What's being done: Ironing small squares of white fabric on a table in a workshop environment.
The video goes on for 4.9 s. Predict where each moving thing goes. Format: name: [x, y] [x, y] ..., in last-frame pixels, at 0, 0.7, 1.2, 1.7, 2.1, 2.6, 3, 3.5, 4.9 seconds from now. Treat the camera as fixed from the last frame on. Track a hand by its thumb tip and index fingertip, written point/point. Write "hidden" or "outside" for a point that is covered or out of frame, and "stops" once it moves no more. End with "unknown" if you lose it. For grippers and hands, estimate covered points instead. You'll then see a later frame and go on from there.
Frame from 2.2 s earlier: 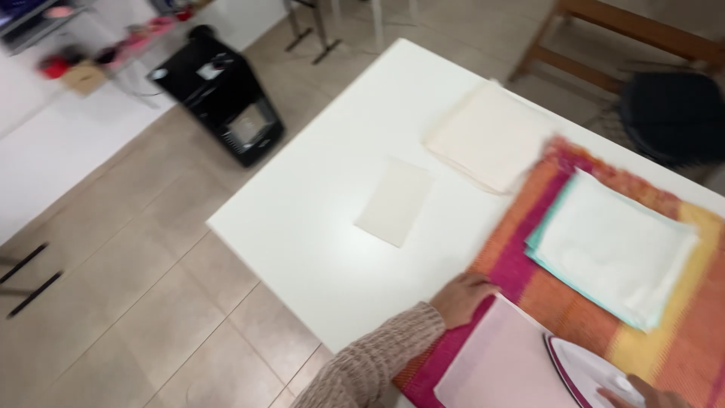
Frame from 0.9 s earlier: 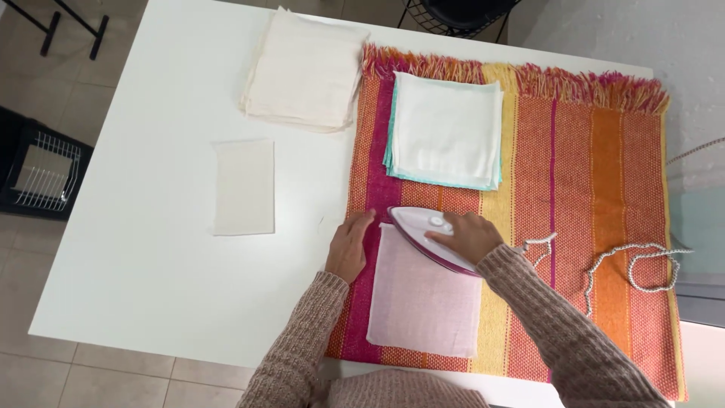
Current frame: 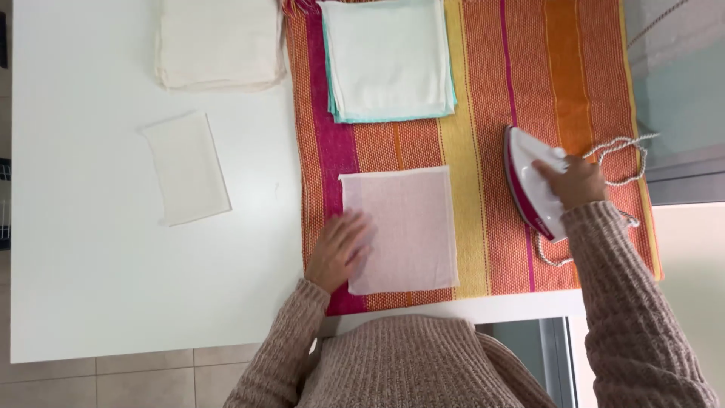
white and magenta steam iron: [539, 181] [572, 188] [572, 188] [572, 188] [572, 188] [572, 188] [572, 188] [537, 268] [484, 291]
white fabric square: [400, 230] [396, 229] [393, 229] [395, 227] [405, 231] [407, 231] [416, 222] [416, 231] [407, 228]
left hand: [369, 244]/[369, 219] [352, 286]/[353, 283] [408, 303]/[408, 293] [444, 287]/[445, 285] [457, 291]/[461, 291] [449, 285]/[458, 282] [459, 277]/[467, 274] [458, 283]/[461, 284] [416, 283]/[417, 273]
right hand: [536, 163]/[563, 159] [453, 286]/[450, 285] [447, 287]/[452, 283] [455, 285]/[459, 281] [463, 283]/[468, 277] [629, 274]/[616, 269] [610, 175]/[645, 151] [540, 277]/[553, 263] [481, 311]/[495, 293]

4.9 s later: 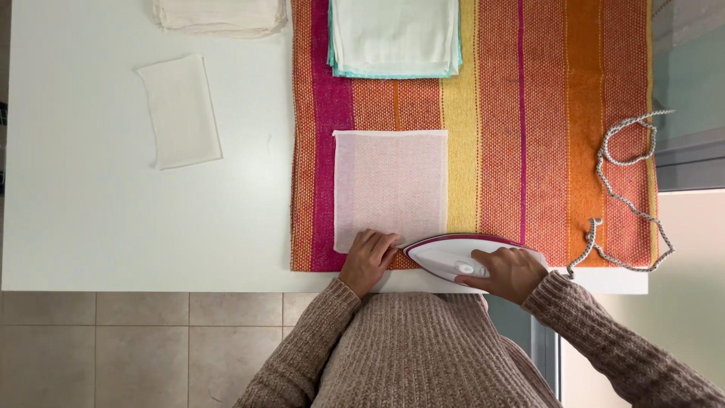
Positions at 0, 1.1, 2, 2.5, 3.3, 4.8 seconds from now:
white and magenta steam iron: [467, 261] [425, 252] [375, 248] [395, 250] [443, 253] [341, 235]
white fabric square: [391, 190] [386, 186] [370, 185] stops
left hand: [396, 246]/[398, 237] [336, 242]/[333, 232] [291, 244]/[293, 225] [315, 265]/[320, 245] [316, 265]/[317, 247] [241, 225]/[236, 206]
right hand: [461, 279]/[477, 262] [417, 269]/[435, 251] [366, 264]/[384, 243] [388, 263]/[403, 242] [440, 269]/[452, 246] [335, 253]/[355, 232]

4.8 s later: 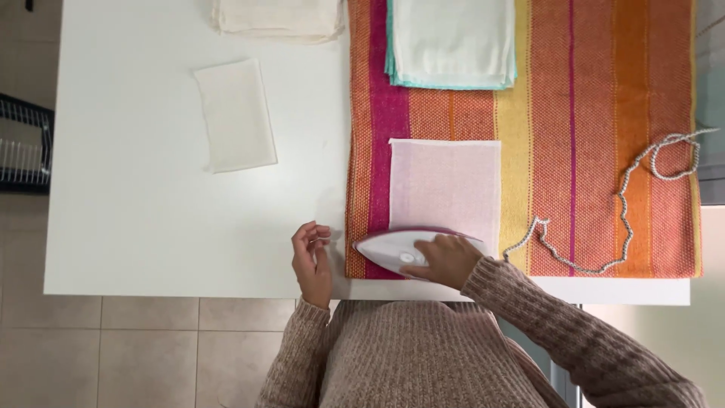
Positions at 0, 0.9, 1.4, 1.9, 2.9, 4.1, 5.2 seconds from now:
white and magenta steam iron: [412, 253] [597, 208] [642, 180] stops
white fabric square: [445, 195] [445, 195] [439, 209] [472, 151] [526, 111] [445, 11] [445, 11]
white fabric square: [278, 17] [278, 17] [278, 17] [278, 17] [278, 17] outside [406, 88]
left hand: [318, 243]/[315, 224] [383, 189]/[379, 174] [401, 160]/[395, 148] [403, 168]/[399, 145] [441, 119]/[447, 111] [306, 2]/outside [426, 41]/[428, 33]
right hand: [406, 270]/[421, 248] [570, 188]/[604, 183] [405, 164]/[398, 152] [467, 84]/[466, 75] [631, 48]/[637, 39] [514, 13]/outside [418, 129]/[441, 44]

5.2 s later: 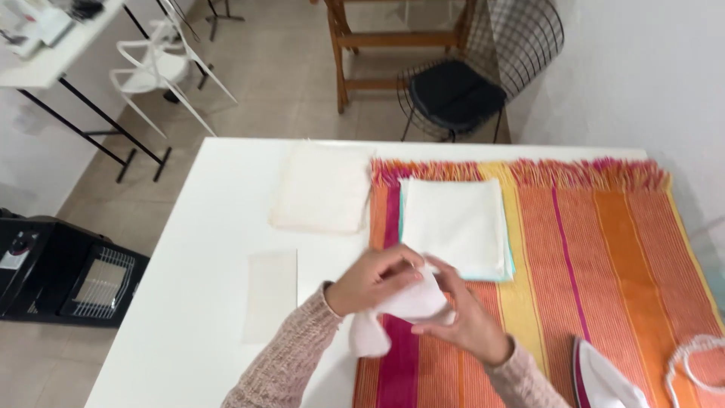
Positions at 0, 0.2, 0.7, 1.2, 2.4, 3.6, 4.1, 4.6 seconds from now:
white and magenta steam iron: [606, 381] [606, 381] [606, 381] [606, 381] [541, 394] [437, 387] [511, 397] outside
white fabric square: [402, 304] [405, 328] [475, 353] [473, 391] stops
left hand: [416, 273]/[418, 267] [388, 250]/[389, 245] [404, 361]/[409, 362] outside outside/[389, 382] outside/[376, 375] [453, 367]/[453, 339] [460, 359]/[451, 328]
right hand: [415, 335]/[434, 268] [454, 359]/[454, 344] [561, 402]/[554, 392] outside [529, 375]/[541, 374] [444, 376]/[436, 357] [502, 376]/[516, 374] [526, 392]/[550, 387]

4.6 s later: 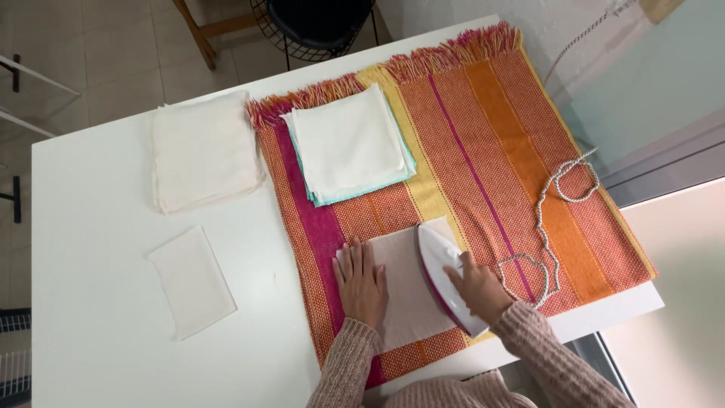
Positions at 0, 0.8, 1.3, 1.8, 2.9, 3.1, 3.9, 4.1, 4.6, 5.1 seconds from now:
white and magenta steam iron: [451, 279] [375, 337] [389, 356] [448, 325] [431, 262] [478, 250] [516, 232] stops
white fabric square: [406, 286] [406, 286] [406, 286] [406, 286] [406, 286] [406, 286] [418, 285] [398, 254] [374, 258] [395, 302]
left hand: [383, 266]/[368, 243] [264, 307]/[248, 300] [242, 322]/[228, 306] [370, 285]/[353, 262] [361, 257]/[345, 234] [374, 258]/[361, 236] [421, 227]/[422, 222] [356, 191]/[361, 187] [327, 313]/[332, 306] [365, 363]/[371, 359]
right hand: [447, 270]/[465, 257] [365, 344]/[367, 323] [377, 362]/[385, 335] [441, 329]/[451, 308] [439, 256]/[432, 248] [471, 234]/[489, 229] [458, 279]/[457, 271] [440, 233]/[439, 224] [459, 269]/[454, 266] [465, 345]/[462, 338]

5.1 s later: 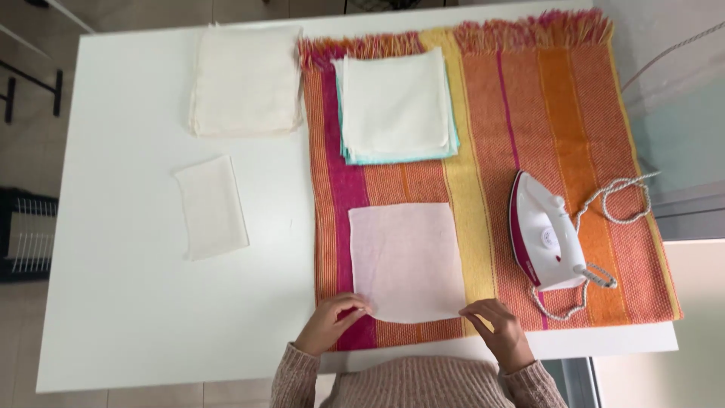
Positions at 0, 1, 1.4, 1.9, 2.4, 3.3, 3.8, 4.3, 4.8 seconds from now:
white and magenta steam iron: [544, 232] [544, 232] [544, 232] [544, 232] [544, 232] [544, 232] [530, 218] [488, 214] [487, 201]
left hand: [365, 313]/[371, 311] [352, 211]/[351, 208] [349, 207]/[349, 205] [344, 209]/[349, 207] [342, 212]/[350, 207] [450, 231]/[440, 198] [448, 230]/[438, 198] [440, 228]/[435, 198] [408, 203]/[413, 199]
right hand: [465, 320]/[464, 313] [438, 209]/[441, 202] [441, 205]/[443, 199] [450, 205]/[447, 203] [453, 206]/[446, 204] [466, 203]/[455, 197] [530, 203]/[540, 214] [478, 205]/[495, 204] [485, 205]/[497, 188]

